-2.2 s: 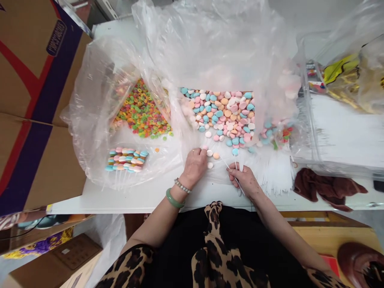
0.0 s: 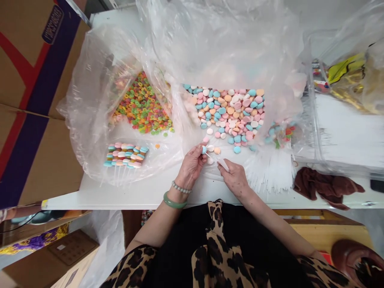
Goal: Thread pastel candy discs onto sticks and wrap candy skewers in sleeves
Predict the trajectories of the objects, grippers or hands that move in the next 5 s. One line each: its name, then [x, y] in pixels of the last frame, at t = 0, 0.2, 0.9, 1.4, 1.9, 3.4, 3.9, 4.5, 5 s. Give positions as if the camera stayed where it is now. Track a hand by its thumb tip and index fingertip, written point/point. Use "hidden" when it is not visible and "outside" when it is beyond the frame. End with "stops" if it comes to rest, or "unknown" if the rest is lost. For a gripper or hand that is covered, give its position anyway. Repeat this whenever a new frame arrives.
bunch of white sticks: [225, 166] [224, 164] [220, 157] [221, 159] [221, 161] [246, 158] [241, 159] [242, 158] [231, 164]
candy skewer with blue end: [211, 158] [212, 158] [211, 157] [209, 156] [207, 159] [231, 152] [227, 155] [229, 154] [217, 159]
white candy disc: [211, 148] [211, 148] [211, 148] [211, 148] [211, 148] [211, 148] [211, 148] [215, 149] [203, 147]
left hand: [204, 145]/[205, 144] [206, 147]/[207, 145] [204, 151]/[206, 147] [158, 140]/[161, 140] [170, 139]/[171, 142] [213, 161]/[215, 162] [208, 164]/[210, 163] [213, 154]/[218, 148] [204, 146]/[206, 141]
right hand: [220, 166]/[217, 169] [220, 166]/[216, 168] [214, 159]/[212, 161] [213, 162]/[212, 163] [211, 165]/[211, 166] [233, 159]/[234, 160] [230, 160]/[232, 161] [230, 160]/[232, 161] [224, 165]/[223, 169]

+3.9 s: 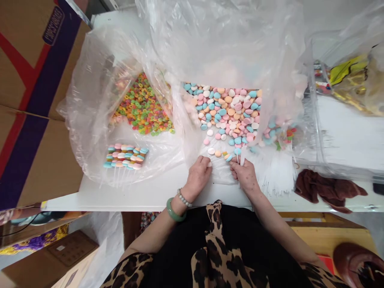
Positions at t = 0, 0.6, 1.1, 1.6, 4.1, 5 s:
bunch of white sticks: [241, 161] [243, 160] [232, 166] [230, 165] hidden hidden
candy skewer with blue end: [227, 157] [229, 156] [218, 160] [218, 161] hidden [177, 176]
white candy disc: [211, 151] [215, 150] [203, 149] [207, 151] hidden [172, 175]
left hand: [208, 166]/[210, 165] [213, 155]/[218, 149] [204, 148]/[206, 143] [209, 151]/[211, 147] unknown
right hand: [231, 162]/[232, 163] [231, 162]/[232, 162] [225, 167]/[224, 171] [224, 167]/[222, 170] unknown

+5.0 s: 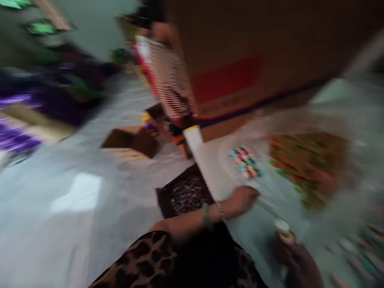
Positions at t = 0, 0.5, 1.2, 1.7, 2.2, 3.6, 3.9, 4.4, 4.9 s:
candy skewer with blue end: [284, 232] outside outside [319, 285] [317, 283] [321, 276] outside outside outside
white candy disc: [281, 225] [314, 283] [340, 286] [316, 273] [314, 272] [320, 264] [333, 285] outside outside
left hand: [261, 198]/[263, 199] [316, 201]/[317, 199] [268, 193]/[272, 192] [272, 199]/[275, 197] [270, 195]/[271, 197] [327, 263]/[313, 252] outside/[322, 272] outside [335, 276]/[335, 276]
right hand: [275, 230]/[271, 233] outside outside outside outside outside/[316, 287] outside outside outside

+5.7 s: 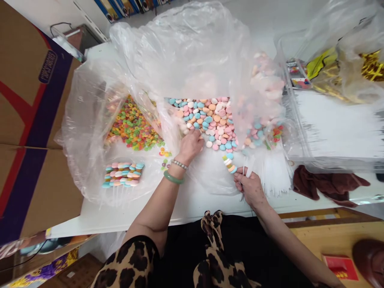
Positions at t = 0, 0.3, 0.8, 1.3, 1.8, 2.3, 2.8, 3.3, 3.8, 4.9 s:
bunch of white sticks: [247, 173] [247, 173] [247, 172] [246, 172] [245, 174] [227, 180] [225, 177] [219, 172] [210, 180] [137, 197]
candy skewer with blue end: [230, 165] [230, 165] [230, 165] [230, 165] [228, 168] [206, 176] [207, 173] [206, 171] [193, 179] [101, 177]
white candy disc: [228, 162] [228, 162] [228, 161] [228, 161] [226, 164] [205, 173] [205, 172] [205, 169] [191, 178] hidden
peach candy disc: hidden hidden [205, 150] [208, 161] [201, 161] [194, 162] hidden hidden hidden hidden
left hand: [200, 139]/[201, 138] [196, 137]/[197, 132] [205, 152]/[207, 151] [209, 164]/[210, 159] [210, 163]/[215, 158] [194, 162]/[196, 159] [198, 163]/[202, 160] [201, 163]/[206, 165] [187, 167]/[189, 171] [100, 184]/[107, 183]
right hand: [234, 174]/[236, 173] [235, 174]/[236, 174] [234, 173]/[236, 173] [235, 173]/[236, 173] [233, 176]/[235, 176] [218, 184]/[219, 189] [216, 181]/[218, 185] [213, 176]/[215, 178] [198, 186]/[203, 185] [133, 205]/[133, 207]

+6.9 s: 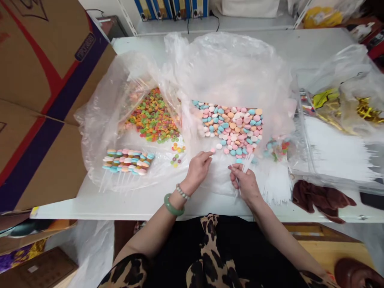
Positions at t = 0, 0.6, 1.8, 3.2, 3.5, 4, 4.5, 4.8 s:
bunch of white sticks: [244, 168] [249, 168] [239, 169] [215, 165] [228, 165] [224, 168] stops
candy skewer with pink end: hidden hidden [228, 170] [212, 163] [216, 163] [212, 166] stops
left hand: [210, 157]/[213, 155] [221, 151]/[224, 150] [211, 156]/[213, 151] [215, 160]/[219, 161] [184, 161]/[184, 157] [178, 168]/[179, 167] [171, 163]/[171, 165] [172, 161]/[171, 163]
right hand: [229, 169]/[228, 170] [237, 166]/[237, 169] [229, 172]/[225, 170] [216, 167]/[213, 171] [218, 168]/[217, 170] [214, 169]/[215, 171] stops

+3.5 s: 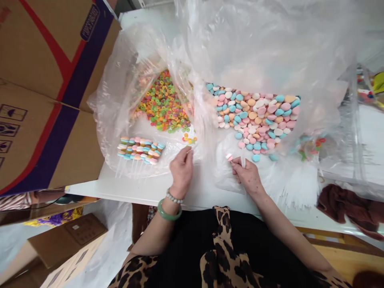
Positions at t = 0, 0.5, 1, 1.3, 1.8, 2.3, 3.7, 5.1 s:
bunch of white sticks: [243, 162] [238, 164] [238, 164] [238, 163] [238, 163] [226, 169] [223, 173] [273, 174]
candy skewer with pink end: [230, 158] [225, 160] [225, 160] [225, 160] [225, 159] [213, 165] [211, 169] [255, 165]
green gummy ring: hidden [182, 154] [181, 153] [179, 152] [176, 152] hidden [203, 163] [251, 161]
blue candy disc: [239, 135] [239, 135] [239, 135] [239, 135] [239, 135] [239, 135] [239, 135] [229, 149]
left hand: [194, 154]/[195, 150] [188, 160]/[189, 159] [182, 155]/[181, 157] [182, 152]/[182, 155] [177, 154]/[178, 149] [186, 154]/[184, 158] [203, 163]/[203, 161] [231, 154]/[233, 150]
right hand: [231, 164]/[230, 165] [227, 165]/[228, 166] [226, 164]/[228, 166] [227, 164]/[228, 166] [226, 164]/[227, 165] [219, 172]/[219, 175] [218, 175]/[217, 178] [258, 173]/[257, 174]

